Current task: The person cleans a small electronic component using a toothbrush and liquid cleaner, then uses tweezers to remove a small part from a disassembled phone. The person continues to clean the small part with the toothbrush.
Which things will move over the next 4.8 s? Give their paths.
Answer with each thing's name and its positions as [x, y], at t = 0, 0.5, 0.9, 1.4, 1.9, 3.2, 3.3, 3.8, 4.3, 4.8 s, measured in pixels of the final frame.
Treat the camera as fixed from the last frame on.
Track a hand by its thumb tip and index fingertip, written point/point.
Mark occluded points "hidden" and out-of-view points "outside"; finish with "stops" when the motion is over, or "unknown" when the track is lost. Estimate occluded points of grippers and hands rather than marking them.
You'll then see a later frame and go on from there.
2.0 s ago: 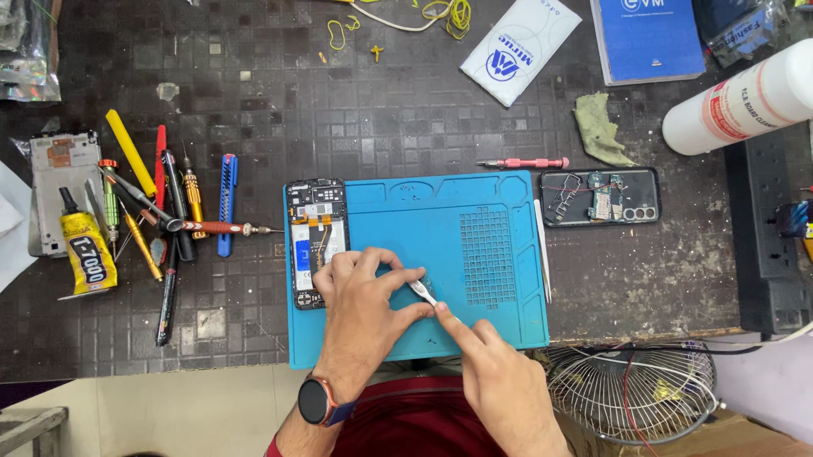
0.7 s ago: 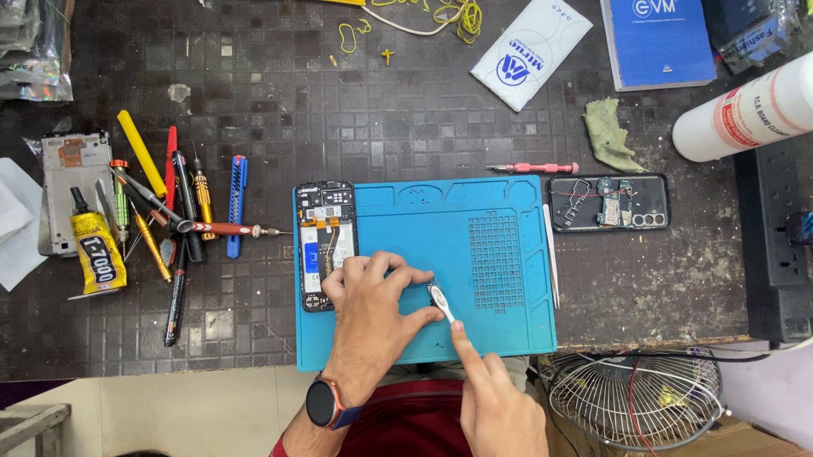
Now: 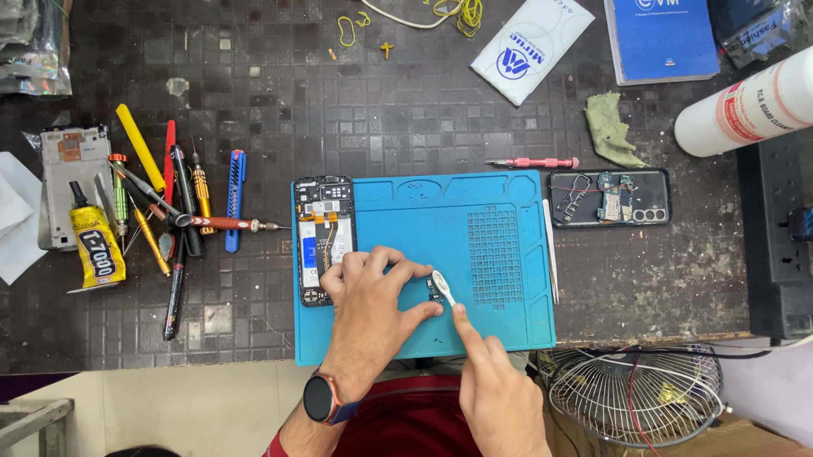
white toothbrush: [448, 294] [450, 305] [450, 300] [453, 310] [454, 318] [440, 320] [436, 320] [436, 316] [437, 319] [469, 321]
left hand: [441, 315]/[426, 273] [438, 314]/[425, 275] [440, 312]/[428, 274] [441, 313]/[429, 273] [439, 311]/[429, 273] [424, 323]/[432, 277] [421, 326]/[430, 280] [426, 319]/[433, 278] stops
right hand: [471, 366]/[461, 309] [476, 375]/[463, 317] [475, 369]/[463, 314] [475, 377]/[463, 319] [478, 383]/[465, 324] [485, 372]/[449, 323] [486, 368]/[444, 319] [481, 360]/[446, 316] [484, 366]/[450, 319] [505, 373]/[484, 319]

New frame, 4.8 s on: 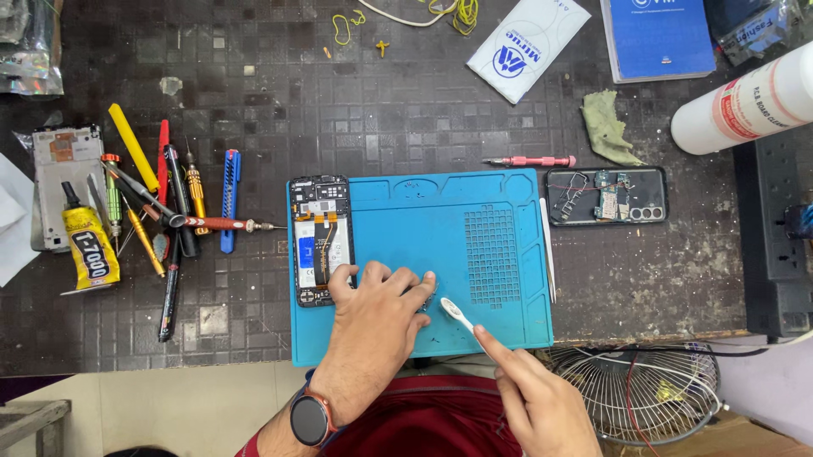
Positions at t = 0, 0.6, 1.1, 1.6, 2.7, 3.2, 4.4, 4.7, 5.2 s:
white toothbrush: [465, 321] [445, 318] [479, 320] [500, 313] [455, 321] [451, 328] [485, 325] [483, 321] [500, 316]
small dark circuit board: hidden [430, 300] [433, 291] [434, 296] [428, 296] [429, 295] [432, 292] [436, 294] [453, 298]
left hand: [425, 319]/[433, 279] [428, 319]/[432, 279] [424, 314]/[432, 280] [410, 298]/[431, 290] [429, 285]/[410, 259] [429, 284]/[409, 259] [447, 320]/[413, 278] [447, 317]/[420, 282] [447, 315]/[465, 287]
right hand: [502, 374]/[480, 320] [483, 382]/[459, 326] [499, 372]/[492, 324] [515, 362]/[513, 317] [487, 378]/[467, 320] [483, 391]/[462, 333] [507, 376]/[496, 327] [507, 372]/[498, 326] [517, 367]/[513, 322]

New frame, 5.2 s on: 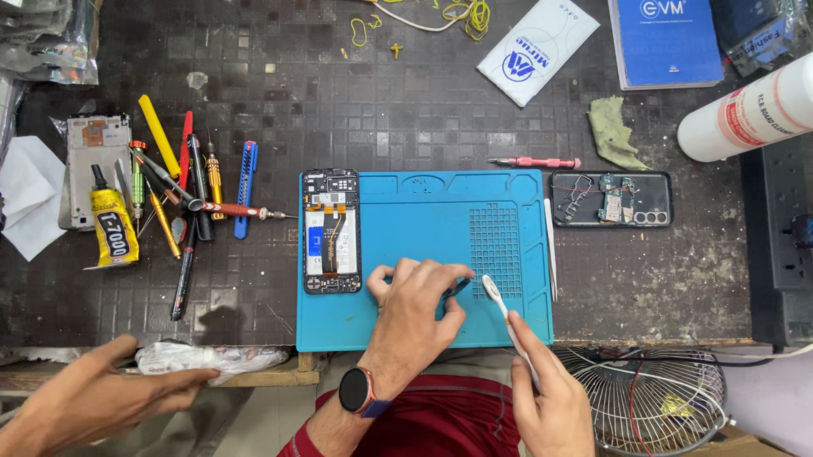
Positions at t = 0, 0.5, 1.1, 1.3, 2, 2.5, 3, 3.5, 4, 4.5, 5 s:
white toothbrush: [503, 308] [501, 313] [462, 306] [466, 311] [465, 302] [465, 305] [467, 304] [460, 302] [479, 314] [485, 323] [488, 325]
left hand: [450, 303]/[469, 276] [449, 303]/[457, 294] [445, 299]/[444, 254] [445, 299]/[444, 257] [446, 297]/[442, 253] [447, 299]/[447, 258] [447, 298]/[445, 258] [444, 298]/[443, 261] stops
right hand: [518, 360]/[515, 315] [520, 367]/[515, 319] [488, 365]/[477, 313] [492, 368]/[481, 318] [491, 362]/[481, 309] [497, 364]/[483, 310] [497, 360]/[483, 311] [490, 355]/[478, 309] [506, 362]/[492, 315] [511, 371]/[499, 326] [514, 371]/[502, 327]

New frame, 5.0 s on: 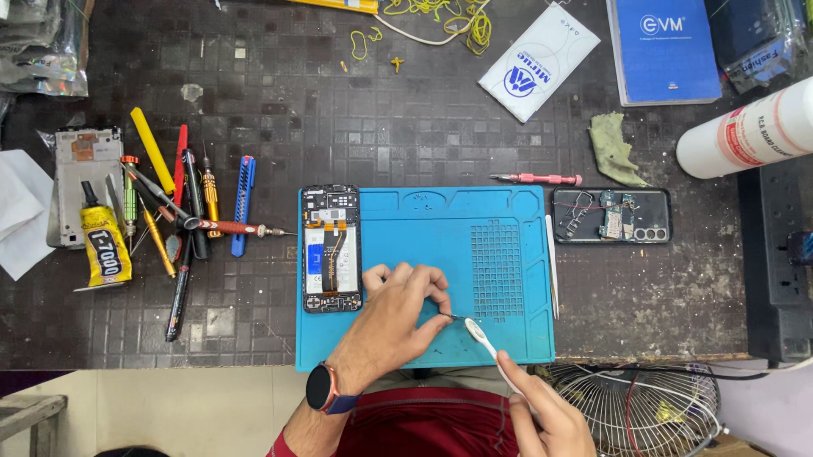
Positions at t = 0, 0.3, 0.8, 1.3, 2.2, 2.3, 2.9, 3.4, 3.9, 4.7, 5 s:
white toothbrush: [488, 347] [465, 330] [471, 334] [467, 330] [477, 333] [465, 329] [469, 328] [461, 325] [459, 327] [488, 339] [459, 329]
right hand: [515, 393]/[503, 348] [497, 386]/[483, 339] [501, 391]/[488, 345] [497, 389]/[484, 340] [491, 384]/[487, 341] [486, 385]/[480, 341] [492, 388]/[486, 341] [479, 386]/[473, 335] [477, 388]/[472, 338] [500, 391]/[499, 349] [477, 385]/[471, 339]

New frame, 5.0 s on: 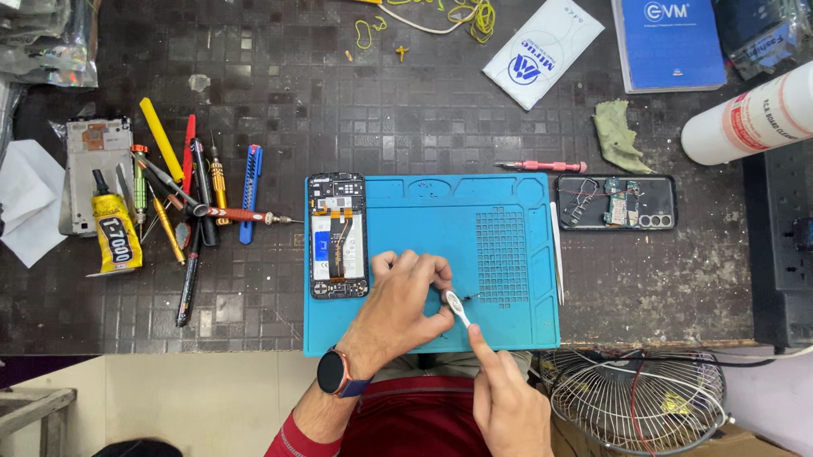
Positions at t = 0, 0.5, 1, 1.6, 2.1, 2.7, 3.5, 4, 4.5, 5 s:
white toothbrush: [462, 316] [482, 317] [461, 313] [462, 306] [467, 306] [471, 306] [477, 303] [470, 293] stops
small dark circuit board: [465, 298] [454, 299] [461, 297] [462, 294] [466, 294] [454, 293] [447, 296] [447, 290] stops
left hand: [446, 308]/[445, 279] [447, 307]/[444, 279] [445, 306]/[444, 281] [445, 305]/[445, 278] [451, 309]/[441, 270] [447, 303]/[436, 267] [441, 291]/[442, 275] stops
right hand: [481, 370]/[475, 325] [497, 372]/[495, 327] [484, 370]/[475, 323] [483, 359]/[478, 314] [483, 359]/[481, 314] [485, 358]/[485, 313] [487, 349]/[490, 307] [481, 339]/[482, 298] [479, 342]/[482, 297] [474, 345]/[478, 299]

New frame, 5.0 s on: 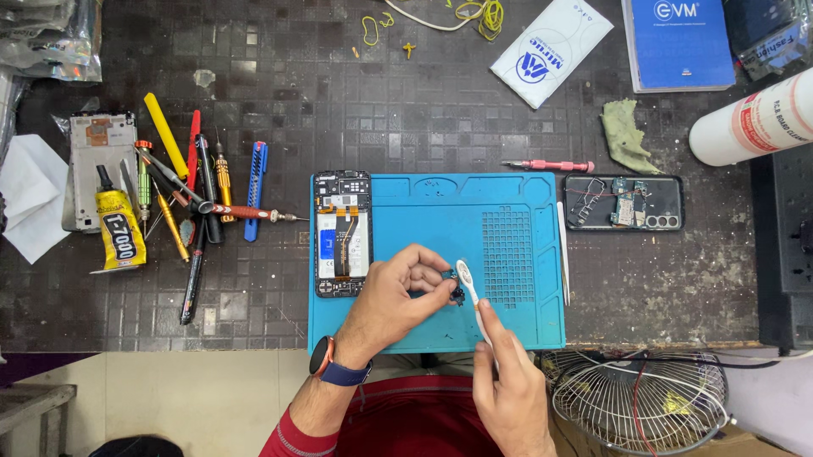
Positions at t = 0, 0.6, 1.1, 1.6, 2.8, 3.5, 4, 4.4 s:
white toothbrush: [474, 296] [473, 296] [471, 299] [472, 299] [478, 300] [486, 304] [488, 309] [460, 310]
small dark circuit board: [455, 287] [455, 285] [455, 286] [456, 287] [450, 276] [430, 271] [412, 295] [411, 294]
left hand: [452, 285]/[446, 271] [452, 283]/[444, 271] [449, 283]/[444, 274] [451, 285]/[446, 276] [444, 275]/[451, 255] [428, 272]/[435, 247] [412, 265]/[426, 255] [399, 254]/[427, 259]
right hand: [481, 344]/[485, 299] [476, 347]/[483, 301] [474, 352]/[482, 303] [474, 352]/[480, 303] [485, 349]/[494, 304] [488, 347]/[497, 302] [489, 351]/[498, 306] [468, 357]/[471, 313]

